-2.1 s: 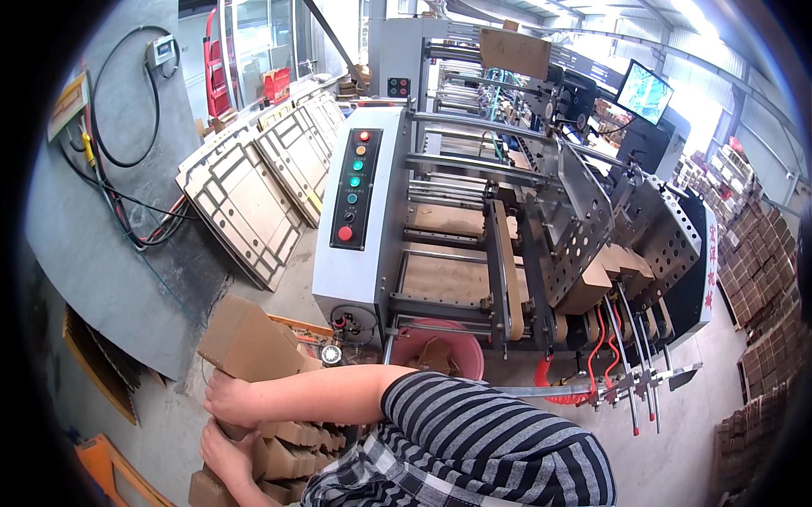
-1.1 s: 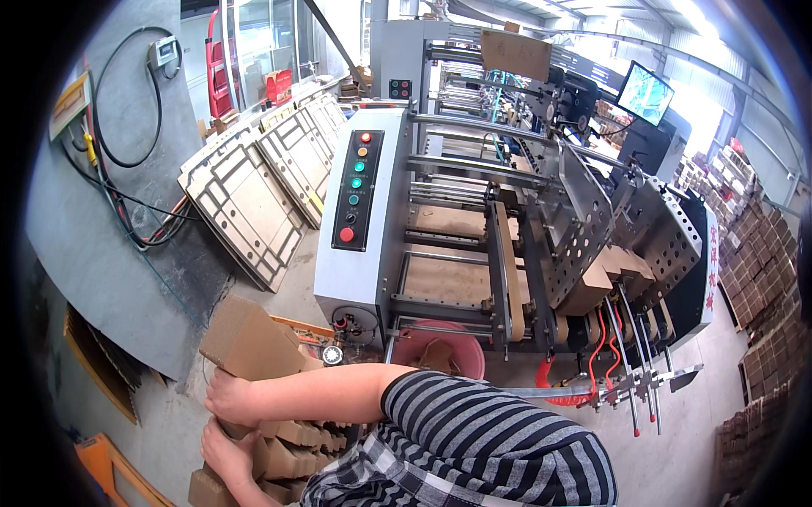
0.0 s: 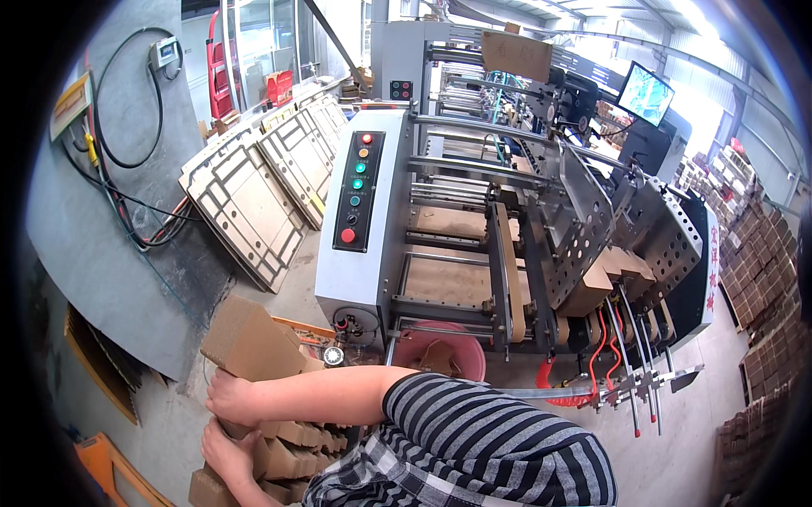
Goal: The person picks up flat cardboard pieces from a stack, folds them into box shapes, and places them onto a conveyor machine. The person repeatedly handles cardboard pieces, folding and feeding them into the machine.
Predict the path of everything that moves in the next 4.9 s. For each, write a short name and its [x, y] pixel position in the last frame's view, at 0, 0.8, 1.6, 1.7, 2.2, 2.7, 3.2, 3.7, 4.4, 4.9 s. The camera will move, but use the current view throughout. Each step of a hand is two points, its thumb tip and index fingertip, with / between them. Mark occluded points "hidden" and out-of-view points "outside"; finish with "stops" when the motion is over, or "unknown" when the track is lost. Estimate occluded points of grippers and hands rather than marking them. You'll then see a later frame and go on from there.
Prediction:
bundle of flat brown die-cut cardboard blanks: [254, 383] [254, 384] [254, 383] [254, 383] [255, 384] [253, 382] [257, 379] [253, 378] [565, 113] [697, 247]
left hand: [255, 441]/[215, 420] [254, 440]/[216, 420] [256, 439]/[216, 420] [256, 439]/[217, 419] [257, 440]/[217, 420] [256, 439]/[217, 420] [257, 437]/[217, 419] [238, 436]/[191, 409] [434, 416]/[416, 375] [548, 348]/[559, 310]
right hand: [241, 414]/[224, 400] [241, 414]/[223, 400] [242, 414]/[224, 400] [244, 414]/[224, 399] [244, 415]/[224, 399] [244, 415]/[225, 400] [246, 413]/[227, 399] [244, 409]/[224, 392] [531, 243]/[554, 179] [710, 264]/[706, 259]

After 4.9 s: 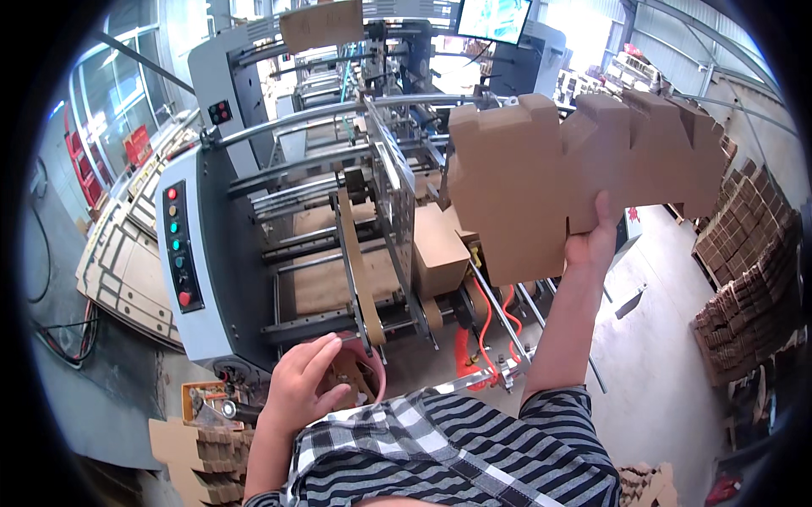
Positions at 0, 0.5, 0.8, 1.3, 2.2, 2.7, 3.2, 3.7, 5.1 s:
bundle of flat brown die-cut cardboard blanks: [574, 171] [504, 191] [496, 215] [488, 231] [484, 234] [480, 232] [476, 225] [470, 214] [463, 221]
left hand: [346, 389]/[336, 345] [347, 375]/[346, 334] [342, 377]/[341, 337] [349, 382]/[352, 345] [352, 389]/[355, 358] [353, 389]/[356, 359] [354, 391]/[355, 363] [352, 390]/[354, 365] [349, 394]/[351, 370]
right hand: [601, 191]/[596, 183] [519, 183]/[522, 185] [508, 212]/[509, 214] [498, 226]/[500, 228] [488, 228]/[491, 233] [488, 228]/[491, 231] [483, 216]/[489, 219] [478, 203]/[484, 206] [464, 215]/[467, 220]

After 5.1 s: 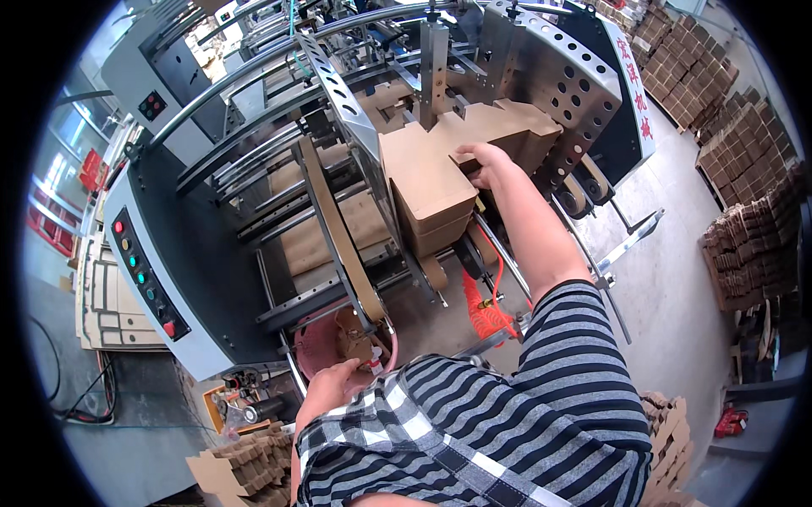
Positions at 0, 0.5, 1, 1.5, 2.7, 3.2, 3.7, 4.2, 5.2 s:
right hand: [456, 150]/[459, 154] [467, 224]/[469, 212] [461, 225]/[462, 212] [537, 167]/[538, 167] [545, 160]/[545, 159] [538, 157]/[535, 157] [519, 158]/[520, 155] [511, 166]/[507, 163] [477, 239]/[477, 234]

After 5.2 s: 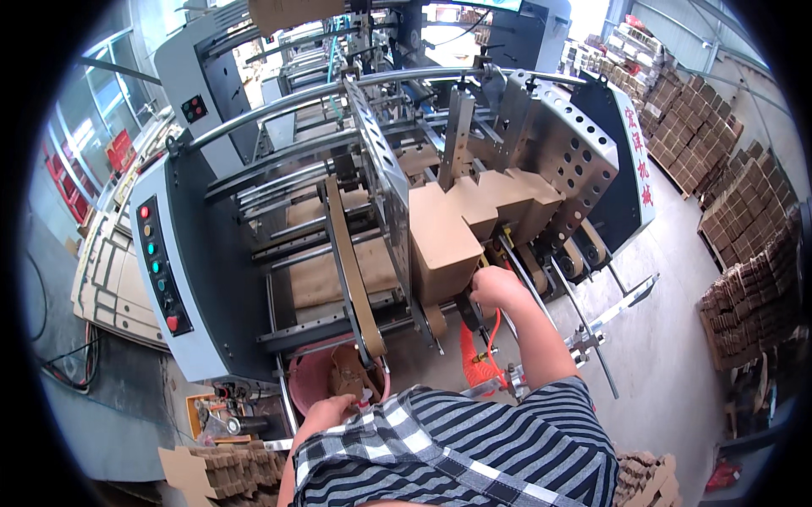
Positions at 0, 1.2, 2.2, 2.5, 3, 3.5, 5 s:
right hand: [480, 291]/[480, 287] [511, 188]/[514, 195] [526, 188]/[525, 192] [504, 187]/[510, 195] [515, 195]/[521, 196] [523, 198]/[525, 199] [512, 222]/[516, 221]

